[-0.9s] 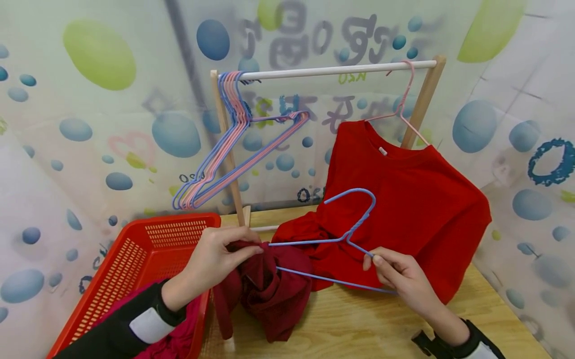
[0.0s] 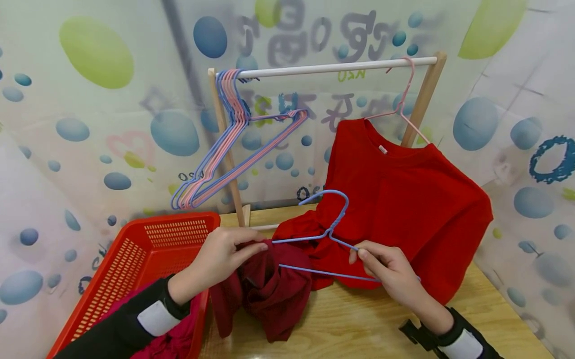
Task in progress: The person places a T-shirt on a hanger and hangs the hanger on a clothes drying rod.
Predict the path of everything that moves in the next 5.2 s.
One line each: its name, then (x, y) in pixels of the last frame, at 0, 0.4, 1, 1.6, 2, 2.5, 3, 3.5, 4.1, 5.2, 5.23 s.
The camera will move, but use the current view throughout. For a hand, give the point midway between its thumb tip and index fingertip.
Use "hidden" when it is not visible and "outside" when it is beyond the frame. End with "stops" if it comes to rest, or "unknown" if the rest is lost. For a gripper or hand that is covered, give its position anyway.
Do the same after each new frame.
maroon printed T-shirt: (266, 286) (267, 286) (268, 286) (271, 286) (271, 286) (272, 286) (273, 285) (271, 281) (266, 272) (274, 256) (275, 255)
blue wire hanger: (327, 240) (322, 238) (318, 238) (312, 237) (307, 238) (301, 238) (297, 237) (284, 221) (271, 206) (239, 194) (239, 194)
left hand: (275, 247) (276, 244) (279, 242) (284, 240) (287, 241) (292, 241) (296, 241) (282, 226) (273, 217) (241, 208) (240, 209)
right hand: (364, 258) (360, 256) (356, 254) (349, 255) (343, 255) (336, 255) (333, 256) (332, 272) (288, 282) (350, 227) (352, 224)

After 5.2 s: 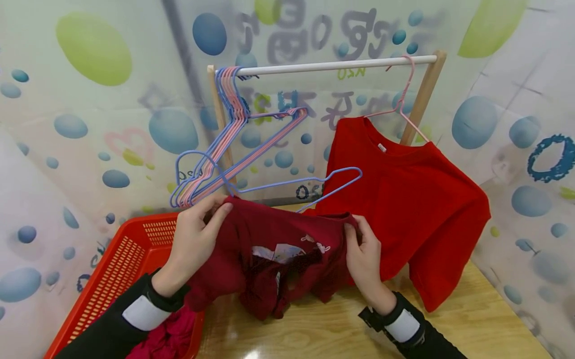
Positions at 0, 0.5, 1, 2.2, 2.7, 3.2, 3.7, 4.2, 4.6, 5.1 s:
maroon printed T-shirt: (274, 253) (281, 245) (282, 247) (289, 256) (289, 258) (290, 262) (291, 265) (289, 267) stops
blue wire hanger: (239, 192) (232, 195) (231, 203) hidden (245, 224) (248, 227) (252, 228) (256, 230) stops
right hand: (351, 222) (373, 203) (378, 204) (382, 210) (377, 214) (371, 218) (360, 224) (349, 230) (342, 233) (333, 231)

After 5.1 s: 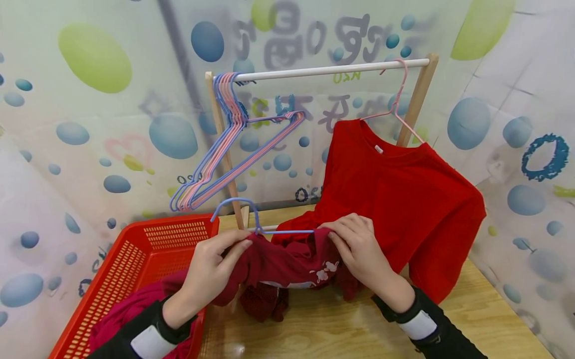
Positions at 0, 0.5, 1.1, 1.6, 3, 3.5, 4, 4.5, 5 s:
blue wire hanger: (259, 231) (266, 230) (273, 228) (280, 231) (311, 223) (317, 222) (319, 224) (318, 223) (311, 227)
left hand: (259, 241) (266, 239) (273, 237) (279, 238) (249, 251) (206, 266) (184, 244) (213, 240) (247, 256)
right hand: (331, 232) (326, 230) (316, 230) (311, 232) (334, 228) (340, 227) (340, 229) (340, 227) (334, 230)

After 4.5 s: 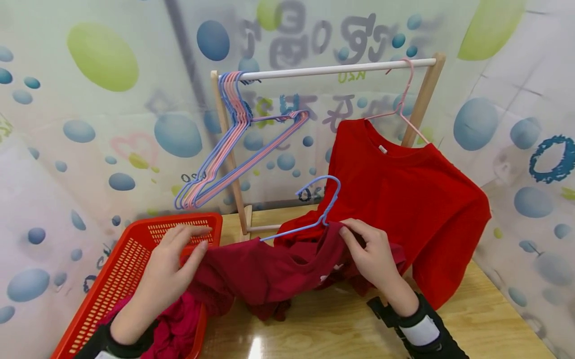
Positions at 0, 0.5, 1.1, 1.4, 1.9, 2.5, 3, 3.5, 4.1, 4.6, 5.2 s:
maroon printed T-shirt: (287, 271) (288, 274) (292, 273) (294, 272) (298, 269) (301, 269) (302, 271) (301, 272) (306, 265) (311, 261) (315, 258)
blue wire hanger: (323, 222) (315, 226) (293, 214) (285, 211) (279, 209) (282, 211) (285, 212) (298, 218) (333, 206) (350, 200) (345, 197)
left hand: (217, 239) (251, 255) (232, 245) (227, 245) (224, 244) (225, 243) (228, 244) (237, 244) (236, 246) (217, 239) (242, 269)
right hand: (344, 227) (339, 230) (366, 233) (381, 236) (410, 249) (414, 261) (414, 263) (375, 248) (401, 235) (415, 230) (408, 230)

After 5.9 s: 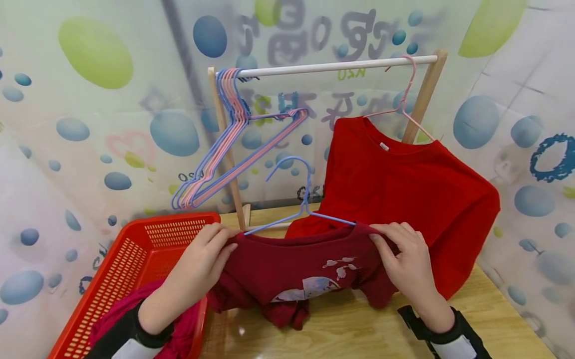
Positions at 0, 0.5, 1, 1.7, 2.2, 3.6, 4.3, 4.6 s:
maroon printed T-shirt: (304, 270) (303, 268) (306, 263) (308, 266) (305, 272) (341, 230) (354, 217) (363, 207)
blue wire hanger: (305, 212) (293, 209) (277, 203) (287, 207) (302, 212) (376, 151) (399, 122) (402, 109)
left hand: (246, 241) (237, 240) (230, 239) (234, 242) (244, 241) (198, 239) (188, 242) (187, 241)
right hand: (377, 232) (380, 229) (420, 232) (422, 239) (380, 240) (437, 214) (456, 187) (459, 169)

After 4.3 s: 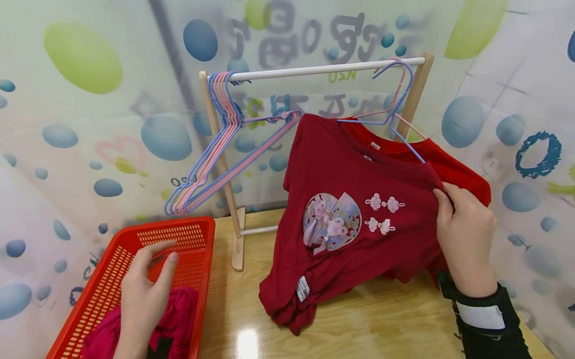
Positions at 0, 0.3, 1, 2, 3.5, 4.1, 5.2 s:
maroon printed T-shirt: (349, 217) (356, 207) (353, 205) (353, 209) (358, 209) stops
blue wire hanger: (390, 123) (392, 110) (369, 109) (363, 115) stops
right hand: (446, 186) (448, 168) (428, 154) (411, 156) (222, 175) (213, 171) (233, 157)

